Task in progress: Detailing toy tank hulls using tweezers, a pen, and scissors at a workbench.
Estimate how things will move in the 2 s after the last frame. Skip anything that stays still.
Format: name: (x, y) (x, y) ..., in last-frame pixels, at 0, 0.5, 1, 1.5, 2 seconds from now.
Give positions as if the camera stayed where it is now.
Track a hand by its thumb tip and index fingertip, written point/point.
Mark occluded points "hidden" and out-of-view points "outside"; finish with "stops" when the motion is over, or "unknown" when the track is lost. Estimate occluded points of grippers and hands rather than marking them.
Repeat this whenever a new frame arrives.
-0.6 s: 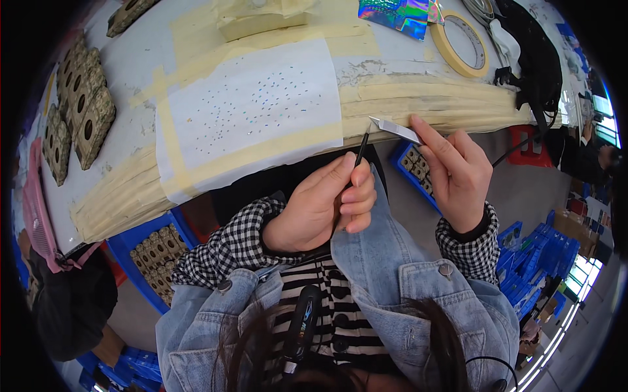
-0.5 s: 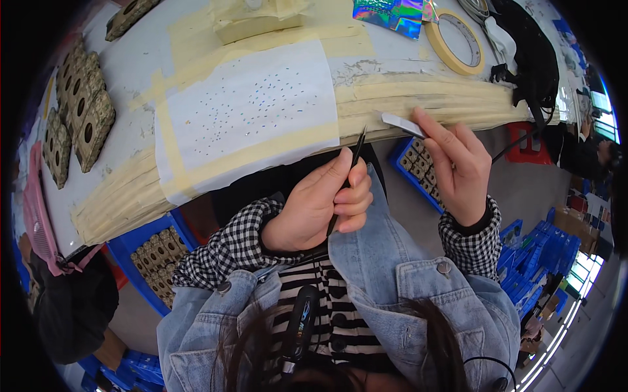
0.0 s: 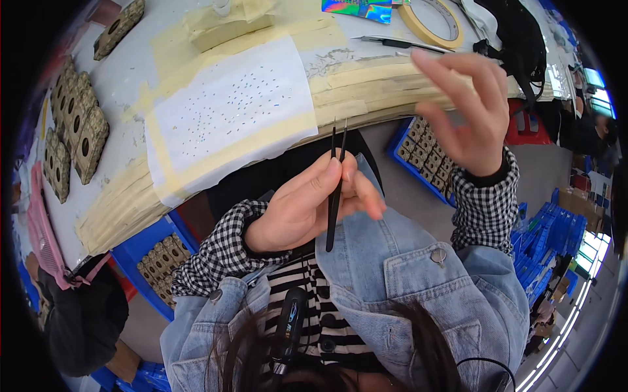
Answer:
black tweezers: (336, 186) (391, 186) (546, 156) (537, 149) (523, 138)
left hand: (327, 154)/(352, 183) (379, 145)/(411, 180) (244, 324)/(261, 307) (250, 302)/(261, 284) (241, 310)/(250, 301)
right hand: (424, 95)/(417, 60) (391, 202)/(398, 205) (545, 212)/(542, 126) (544, 189)/(533, 111) (527, 164)/(517, 99)

